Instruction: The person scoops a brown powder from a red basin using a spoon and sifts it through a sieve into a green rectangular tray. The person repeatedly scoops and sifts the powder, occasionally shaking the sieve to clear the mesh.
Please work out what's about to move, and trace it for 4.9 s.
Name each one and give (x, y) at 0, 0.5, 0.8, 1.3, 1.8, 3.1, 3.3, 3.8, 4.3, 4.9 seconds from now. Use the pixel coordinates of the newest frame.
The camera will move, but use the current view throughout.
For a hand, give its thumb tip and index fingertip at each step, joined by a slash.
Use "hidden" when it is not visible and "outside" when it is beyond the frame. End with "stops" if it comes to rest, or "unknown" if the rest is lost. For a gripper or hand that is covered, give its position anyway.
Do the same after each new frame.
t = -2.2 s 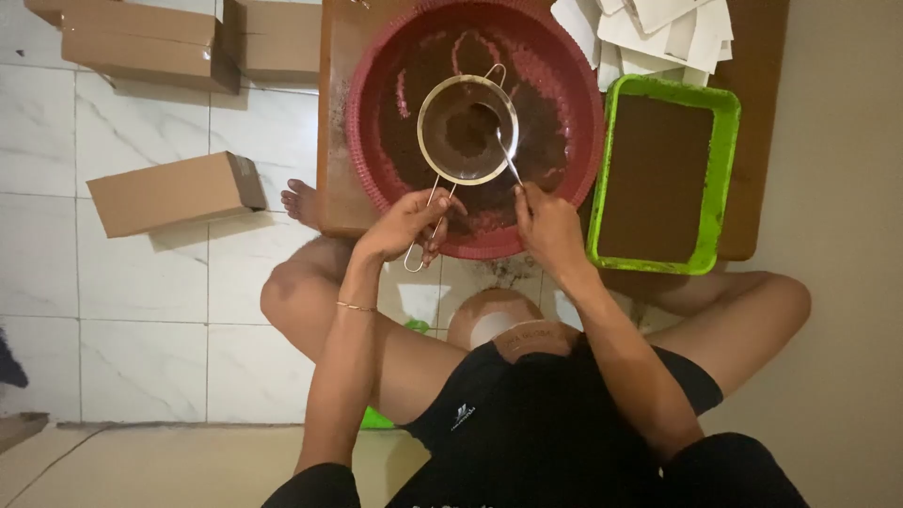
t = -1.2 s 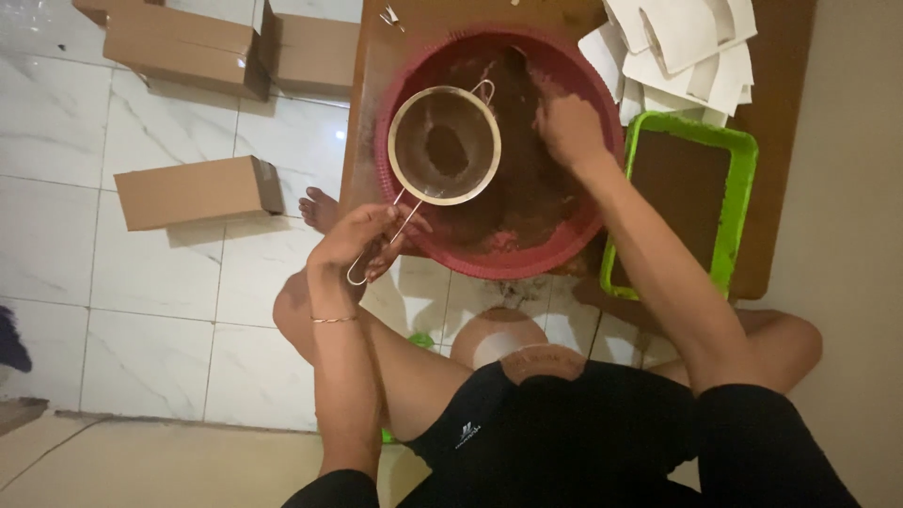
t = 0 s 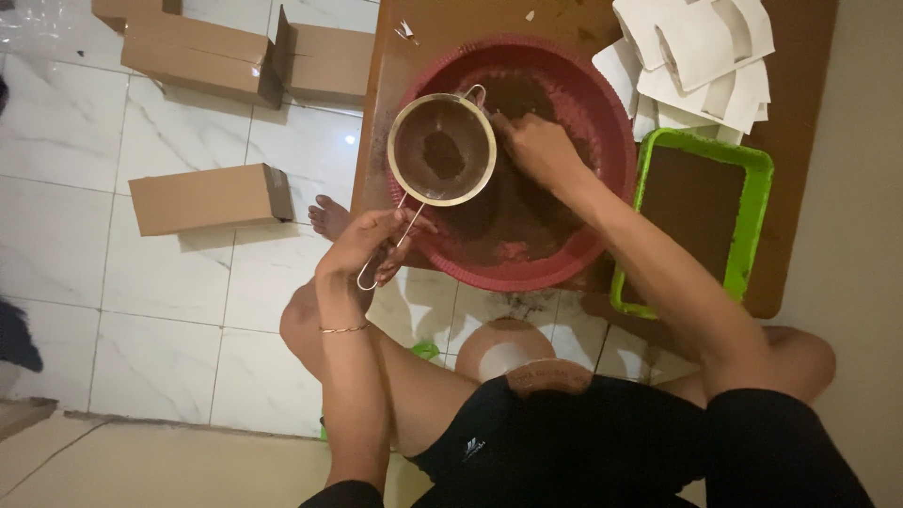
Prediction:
metal mesh sieve with wire handle: (442, 151) (445, 177) (448, 178) (422, 156) (441, 134) (433, 114) (439, 120) (440, 117) (435, 114) (441, 110)
metal spoon: (532, 110) (530, 76) (481, 107) (507, 124) hidden (506, 129) (498, 156) (477, 224) (500, 201) (527, 175)
left hand: (401, 211)/(419, 228) (405, 234)/(405, 262) (406, 233)/(413, 261) (387, 208)/(405, 242) (380, 186)/(422, 210) (358, 172)/(432, 193) (367, 181)/(440, 208) (364, 171)/(439, 202) (365, 174)/(438, 199) (368, 167)/(436, 187)
right hand: (510, 138)/(497, 121) (550, 107)/(549, 86) (505, 124)/(479, 103) (533, 138)/(524, 134) (502, 177)/(498, 170) (532, 154)/(519, 139) (491, 149)/(491, 136) (540, 214)/(503, 208) (510, 146)/(491, 128) (581, 193)/(563, 182)

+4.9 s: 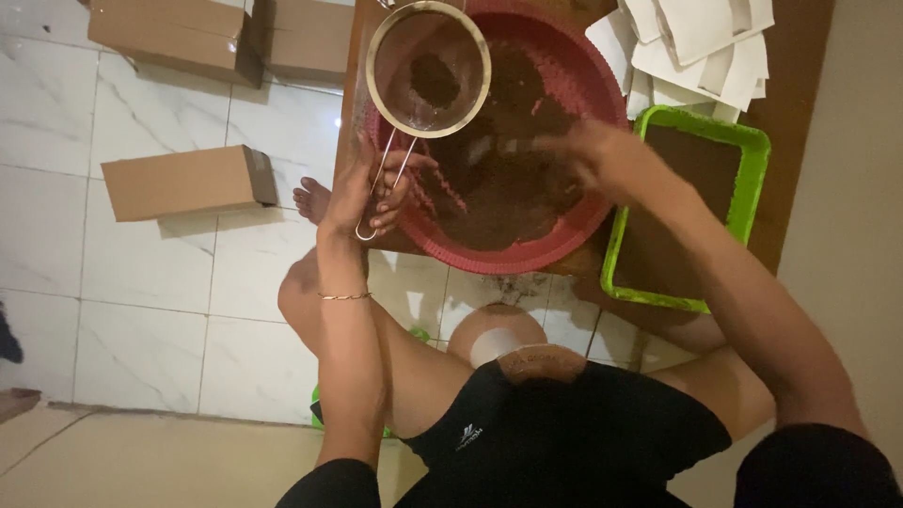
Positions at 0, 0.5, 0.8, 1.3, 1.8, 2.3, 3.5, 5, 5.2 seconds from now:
metal spoon: (518, 145) (525, 101) (540, 180) (542, 66) (506, 169) (517, 54) (508, 56) (516, 78) (521, 141)
left hand: (351, 131)/(424, 156) (352, 129)/(427, 157) (364, 132)/(433, 163) (367, 138)/(434, 167) (363, 132)/(434, 161) (357, 137)/(431, 163) (355, 129)/(430, 161) (369, 129)/(433, 158) (372, 128)/(438, 161)
right hand: (573, 163)/(554, 153) (566, 135)/(559, 123) (590, 201)/(567, 184) (561, 99)/(559, 69) (572, 185)/(531, 161) (537, 75)/(539, 60) (536, 85)/(520, 55) (551, 105)/(538, 87) (576, 146)/(552, 139)

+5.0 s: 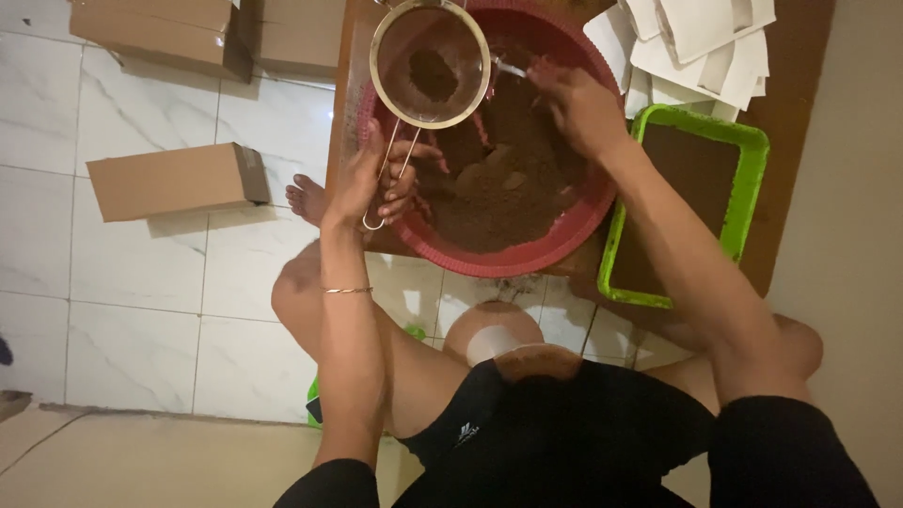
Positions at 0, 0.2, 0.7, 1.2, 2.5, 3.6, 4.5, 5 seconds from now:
metal mesh sieve with wire handle: (429, 66) (431, 67) (417, 68) (406, 59) (422, 72) (422, 75) (431, 82) (434, 81)
metal spoon: (511, 69) (516, 133) (542, 57) (479, 105) (581, 105) (551, 68) (577, 112) (548, 194)
left hand: (362, 120)/(427, 150) (364, 120)/(433, 153) (354, 128)/(425, 159) (340, 123)/(421, 151) (354, 129)/(419, 157) (362, 128)/(430, 160) (367, 128)/(429, 160) (370, 128)/(432, 161)
right hand: (546, 97)/(533, 79) (571, 139)/(547, 131) (579, 81)/(569, 62) (515, 121)/(495, 99) (602, 130)/(597, 117) (584, 98)/(570, 76) (612, 135)/(596, 122) (557, 246)/(550, 215)

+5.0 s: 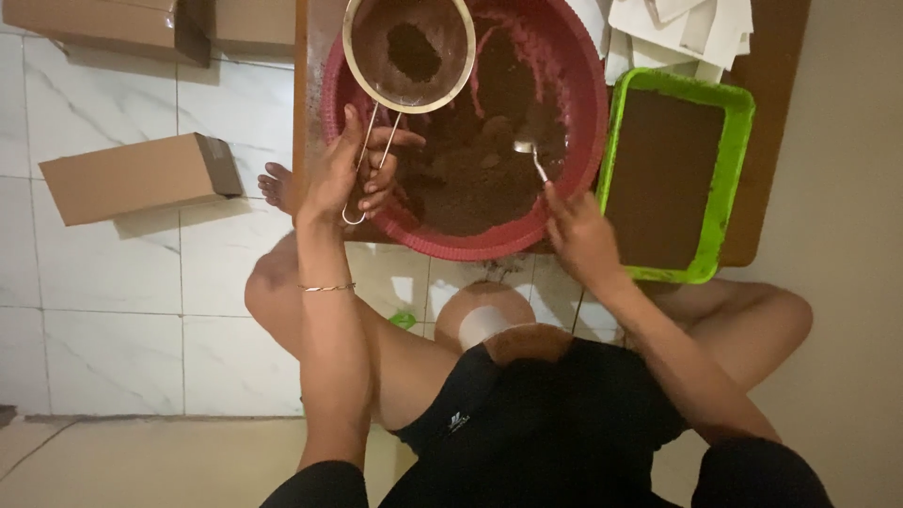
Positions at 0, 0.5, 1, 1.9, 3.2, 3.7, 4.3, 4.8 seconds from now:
metal mesh sieve with wire handle: (408, 49) (404, 53) (405, 68) (392, 75) (397, 79) (402, 83) (418, 97) (525, 95)
metal spoon: (538, 165) (574, 146) (566, 170) (509, 184) (459, 224) (479, 209) (489, 216) (489, 216)
left hand: (342, 107)/(413, 138) (337, 109)/(409, 140) (345, 115)/(419, 146) (334, 132)/(405, 160) (341, 134)/(410, 161) (339, 135)/(406, 157) (430, 181)/(448, 183) (577, 176)/(564, 167)
right hand: (550, 218)/(541, 187) (595, 179)/(588, 160) (583, 206)/(581, 182) (538, 209)/(527, 195) (497, 262)/(484, 233) (511, 238)/(503, 221) (542, 251)/(570, 200) (538, 249)/(561, 195)

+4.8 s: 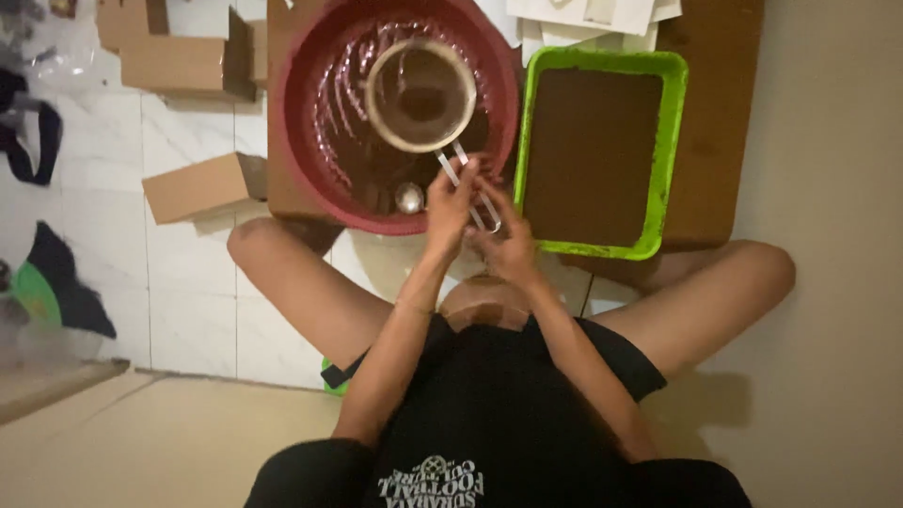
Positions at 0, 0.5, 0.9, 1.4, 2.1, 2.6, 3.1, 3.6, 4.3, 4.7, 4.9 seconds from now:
metal mesh sieve with wire handle: (420, 96) (532, 97) (607, 141) (650, 132) (706, 82) (704, 95) (681, 85) (683, 46) (716, 53) (732, 61) (734, 69)
left hand: (484, 162)/(484, 155) (507, 175)/(517, 165) (545, 116)/(546, 134) (593, 109)/(593, 113) (631, 84)/(615, 59) (630, 83)/(614, 59) (619, 79)/(600, 49) (601, 57)/(586, 28) (645, 38)/(628, 10) (658, 44)/(637, 18) (653, 50)/(638, 22)
right hand: (461, 235)/(479, 182) (640, 171)/(639, 162) (792, 195)/(762, 197) (837, 141)/(779, 141) (895, 100)/(836, 98) (900, 104)/(842, 101) (869, 87)/(816, 89) (865, 53)/(813, 54) (902, 63)/(852, 64) outside/(864, 79) outside/(869, 85)

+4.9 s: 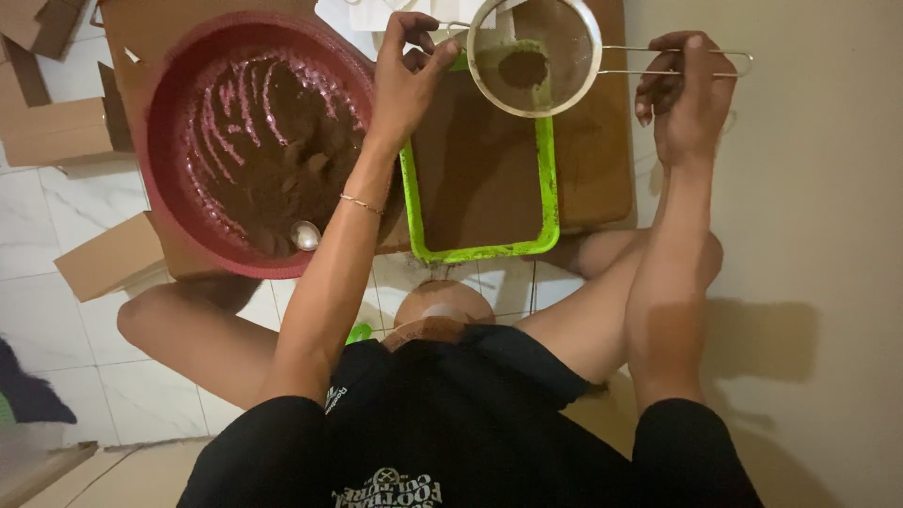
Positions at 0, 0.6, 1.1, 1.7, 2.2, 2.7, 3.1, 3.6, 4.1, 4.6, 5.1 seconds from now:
metal mesh sieve with wire handle: (535, 52) (549, 74) (549, 76) (554, 79) (551, 69) (548, 57) (553, 48) (565, 44) (525, 44) (475, 63) (459, 55)
left hand: (456, 48)/(435, 23) (469, 75)/(448, 38) (472, 86)/(450, 46) (481, 101)/(455, 54) (477, 88)/(454, 48) (483, 60)/(463, 25) (477, 43)/(464, 14) (478, 53)/(464, 19) (448, 63)/(430, 25) (410, 81)/(386, 40) (391, 71)/(367, 37)
right hand: (699, 36)/(659, 47) (722, 60)/(680, 68) (711, 72)/(672, 79) (720, 69)/(681, 81) (720, 55)/(678, 70) (723, 25)/(678, 38) (731, 19)/(685, 35) (741, 23)/(699, 35) (692, 26)/(655, 34) (631, 22)/(595, 37) (611, 21)/(577, 33)

